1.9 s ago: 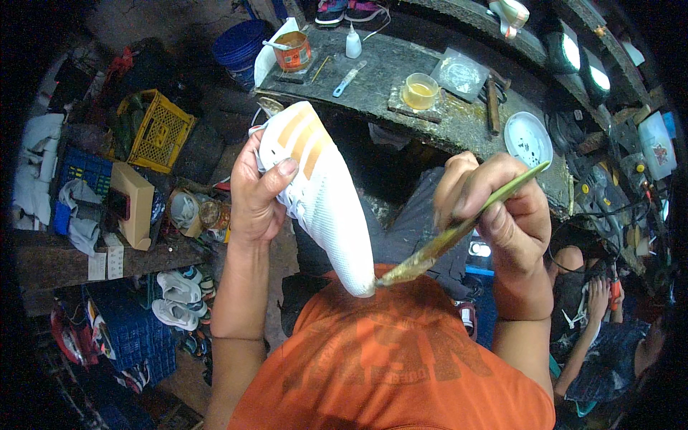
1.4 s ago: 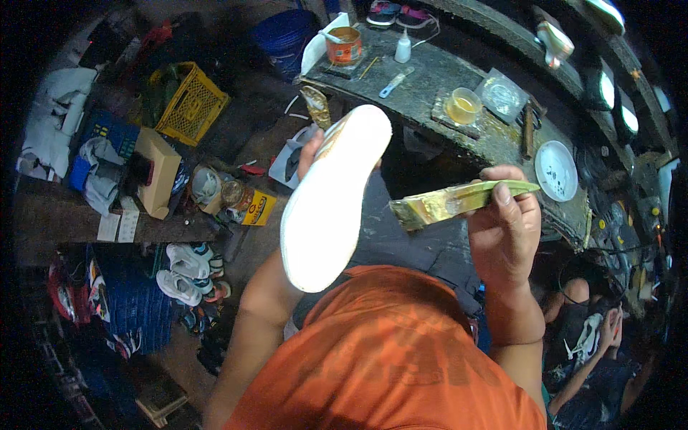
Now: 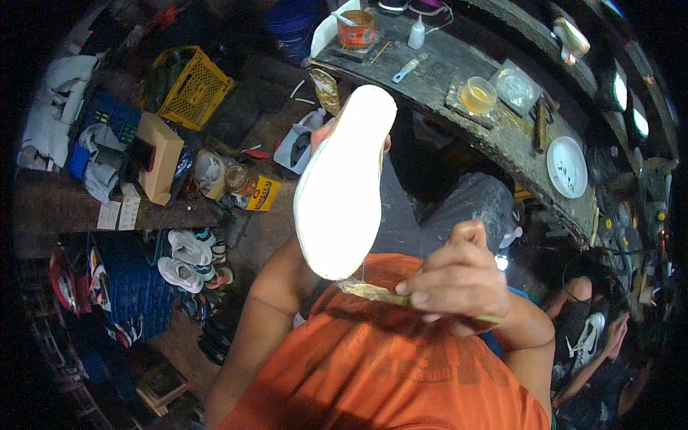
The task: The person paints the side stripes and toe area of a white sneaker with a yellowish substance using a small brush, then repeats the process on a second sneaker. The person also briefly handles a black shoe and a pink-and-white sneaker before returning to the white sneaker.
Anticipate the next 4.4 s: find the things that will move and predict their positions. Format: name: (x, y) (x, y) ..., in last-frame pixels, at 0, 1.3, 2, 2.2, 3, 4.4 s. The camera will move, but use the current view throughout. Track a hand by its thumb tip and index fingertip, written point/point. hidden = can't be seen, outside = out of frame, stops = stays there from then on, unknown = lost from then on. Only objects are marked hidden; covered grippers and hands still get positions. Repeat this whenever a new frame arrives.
white sneaker with orange stripes: (344, 183) (351, 203) (343, 196) (318, 173) (358, 167) (445, 19)
green-handled glue brush: (406, 300) (371, 283) (422, 204) (495, 175) (453, 185) (537, 206)
left hand: (359, 134)/(370, 129) (331, 145)/(377, 143) (322, 148)/(362, 141) (317, 143)/(341, 125) (360, 167)/(393, 162) (424, 71)/(412, 55)
right hand: (421, 313)/(410, 301) (406, 269)/(384, 259) (427, 218)/(423, 200) (519, 168)/(498, 159) (430, 172)/(416, 163) (517, 177)/(532, 158)

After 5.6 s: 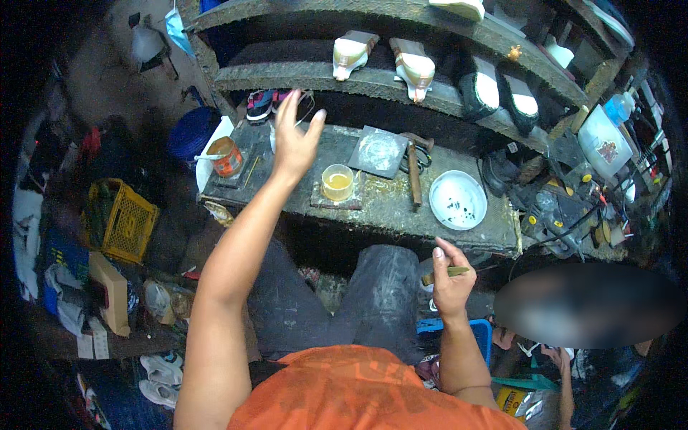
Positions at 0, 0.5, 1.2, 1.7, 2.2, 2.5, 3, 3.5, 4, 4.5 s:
green-handled glue brush: (446, 274) (381, 244) (357, 235) (392, 243) (405, 234) (391, 237) (381, 252) (408, 218) (273, 243) (372, 163)
pink and purple sneaker: (286, 99) (286, 99) (286, 99) (286, 99) (286, 99) (295, 100) (318, 106) (252, 197) (272, 327) (227, 324)
left hand: (319, 118)/(294, 95) (295, 313)/(287, 290) (293, 299)/(276, 270) (281, 252)/(262, 231) (266, 172)/(256, 158) (289, 113)/(281, 105) (311, 111)/(299, 105) (218, 261)/(206, 252) (261, 361)/(217, 303) (215, 337)/(203, 280)
right hand: (437, 251)/(438, 239) (424, 226)/(393, 213) (373, 232)/(368, 218) (404, 244)/(396, 228) (418, 237)/(409, 226) (401, 236)/(394, 227) (395, 251)/(387, 243) (431, 233)/(419, 211) (284, 246)/(279, 225) (368, 166)/(371, 156)

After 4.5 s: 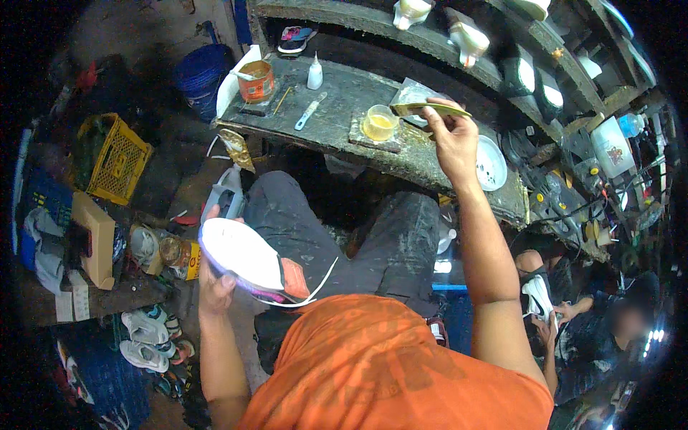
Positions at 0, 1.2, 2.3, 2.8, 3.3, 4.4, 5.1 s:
green-handled glue brush: (428, 109) (413, 105) (396, 237) (405, 243) (407, 253) (432, 242) (433, 255)
pink and purple sneaker: (254, 261) (272, 225) (308, 220) (308, 227) (310, 226) (313, 243) (308, 255)
left hand: (240, 278)/(220, 211) (299, 265)/(242, 195) (305, 240)/(290, 214) (327, 257)/(300, 229) (332, 257)/(298, 216) (333, 275)/(310, 199) (311, 289)/(307, 210)
right hand: (425, 110)/(427, 102) (413, 106)/(408, 107) (407, 234)/(405, 211) (406, 249)/(411, 224) (406, 258)/(413, 237) (423, 251)/(439, 230) (421, 264)/(436, 249)

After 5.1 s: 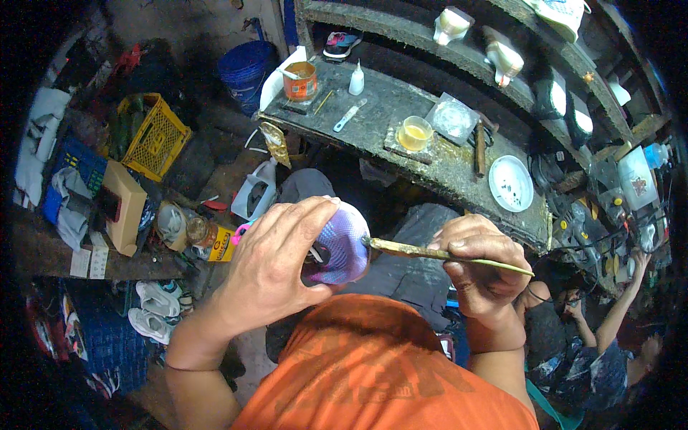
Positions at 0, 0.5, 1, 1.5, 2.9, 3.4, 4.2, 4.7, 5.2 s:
green-handled glue brush: (446, 256) (446, 260) (444, 272) (445, 271) (457, 296) (454, 293) (429, 283) (433, 114) (446, 119)
pink and purple sneaker: (331, 243) (333, 249) (327, 266) (327, 277) (326, 258) (326, 257) (328, 249) (281, 224) (284, 246)
left hand: (329, 277)/(336, 201) (323, 282)/(337, 209) (319, 300)/(335, 223) (317, 313)/(337, 237) (320, 298)/(343, 219) (319, 294)/(339, 220) (338, 303)/(319, 208) (236, 191)/(281, 186) (262, 194)/(294, 197)
right hand: (434, 264)/(449, 249) (432, 267)/(446, 256) (429, 278)/(440, 264) (434, 285)/(441, 266) (466, 310)/(456, 298) (457, 305)/(452, 290) (429, 286)/(437, 269) (431, 119)/(432, 114) (451, 116)/(447, 115)

